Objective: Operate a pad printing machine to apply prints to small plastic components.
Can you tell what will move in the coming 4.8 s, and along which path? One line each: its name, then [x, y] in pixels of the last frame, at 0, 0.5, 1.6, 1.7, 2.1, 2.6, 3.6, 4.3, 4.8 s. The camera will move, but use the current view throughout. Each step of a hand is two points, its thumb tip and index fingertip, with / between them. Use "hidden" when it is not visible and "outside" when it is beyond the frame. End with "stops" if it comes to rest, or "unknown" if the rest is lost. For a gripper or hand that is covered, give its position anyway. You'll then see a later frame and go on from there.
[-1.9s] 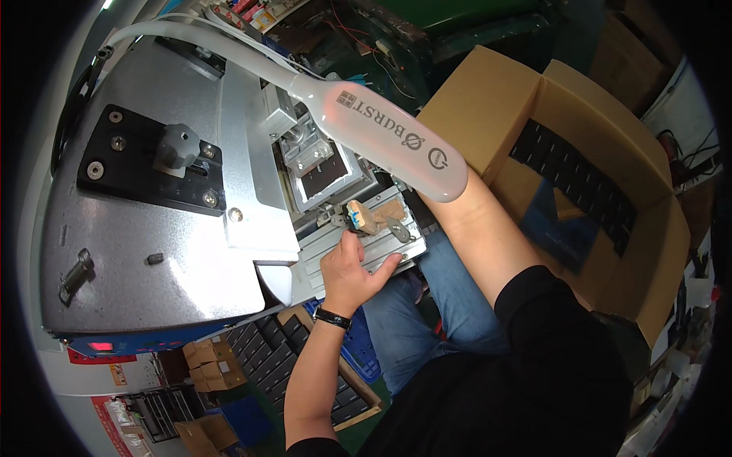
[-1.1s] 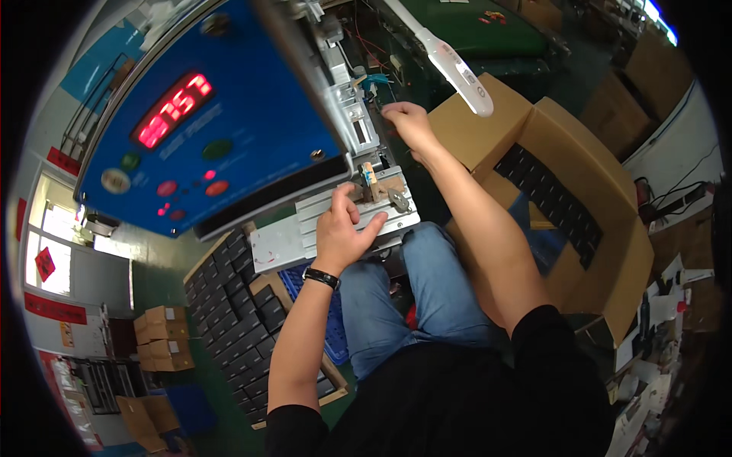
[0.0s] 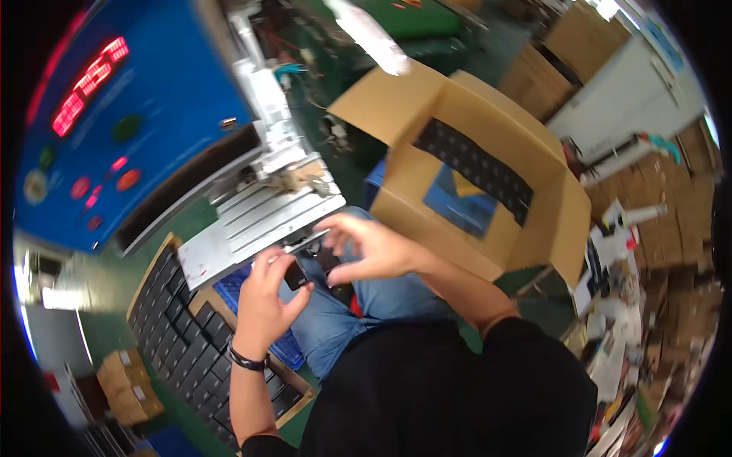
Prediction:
small black plastic casing: [294, 275] [359, 283] [415, 159] stops
small black plastic casing: hidden hidden [210, 303] [212, 300] [179, 310] [284, 180] [287, 174] stops
left hand: [304, 286]/[294, 259] [353, 294]/[354, 265] [226, 300]/[205, 305] [227, 299]/[208, 304] [191, 294]/[178, 303] [300, 173]/[289, 178] [222, 318]/[207, 326] [231, 315]/[215, 320] [216, 320]/[192, 314]
right hand: [340, 266]/[327, 231] [368, 291]/[363, 274] [426, 184]/[430, 189] [424, 192]/[428, 195] [402, 204]/[405, 205] [414, 224]/[416, 223] [415, 204]/[416, 191] [650, 351]/[642, 342] [643, 347]/[622, 350]

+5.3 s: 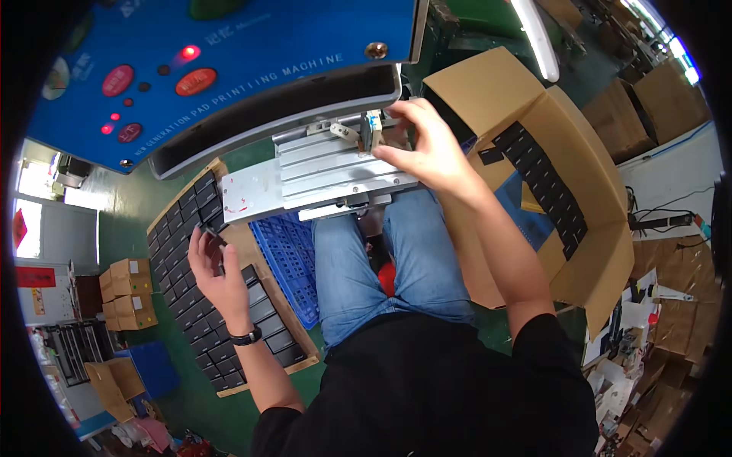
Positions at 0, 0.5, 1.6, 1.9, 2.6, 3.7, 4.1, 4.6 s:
small black plastic casing: [366, 131] [405, 146] [484, 161] [485, 162] [512, 180] hidden hidden hidden
small black plastic casing: [213, 242] [330, 150] [361, 126] [362, 126] [363, 132] [363, 132] [363, 132] [422, 133]
small black plastic casing: hidden hidden hidden hidden hidden [213, 247] [216, 241] [326, 148]
left hand: [231, 249]/[201, 228] [322, 164]/[315, 158] [376, 138]/[357, 139] [378, 138]/[356, 140] [304, 215]/[286, 227] [230, 247]/[213, 254] [225, 243]/[205, 244] [337, 148]/[324, 148]
right hand: [383, 149]/[386, 116] [388, 163]/[409, 132] [462, 166]/[489, 154] [462, 166]/[490, 154] [506, 181]/[521, 185] [480, 166]/[486, 175] [402, 145]/[404, 118] [396, 145]/[406, 107]

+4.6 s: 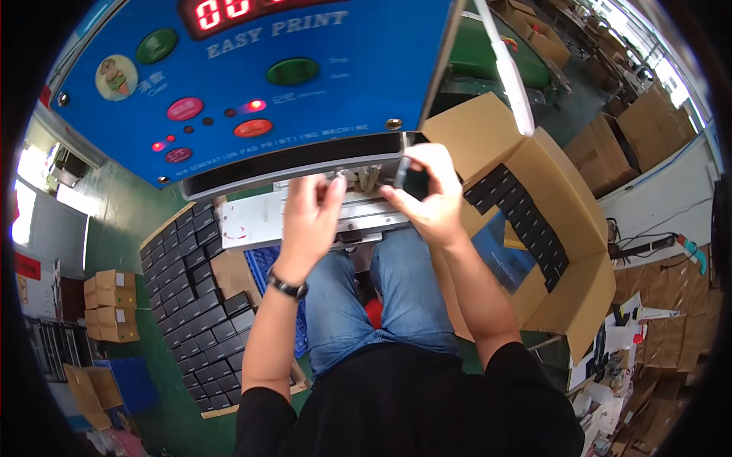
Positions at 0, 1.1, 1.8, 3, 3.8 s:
small black plastic casing: [411, 178] [493, 215] hidden hidden hidden
small black plastic casing: [324, 189] [359, 178] [359, 178] [474, 233] hidden
small black plastic casing: hidden [206, 282] [193, 259] [328, 162] [385, 167]
left hand: [333, 189]/[321, 188] [219, 280]/[211, 284] [202, 257]/[189, 260] [363, 170]/[349, 181] [211, 266]/[200, 271]
right hand: [387, 189]/[398, 154] [491, 216]/[503, 226] [453, 220]/[460, 221] [464, 241]/[479, 237] [461, 228]/[464, 230]

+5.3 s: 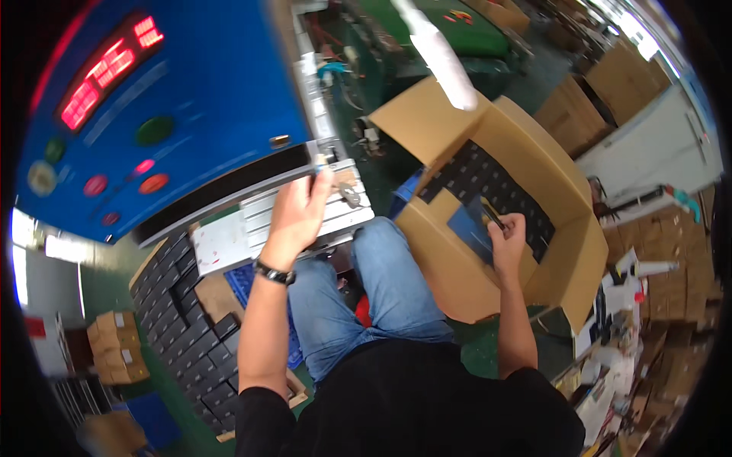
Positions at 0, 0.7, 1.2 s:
small black plastic casing: [493, 215] [484, 200] hidden
small black plastic casing: [313, 179] [329, 173] [329, 173]
left hand: [322, 180]/[313, 188] [204, 282]/[195, 288] [218, 280]/[201, 285]
right hand: [484, 222]/[495, 217] [474, 200]/[486, 211] [446, 190]/[454, 195]

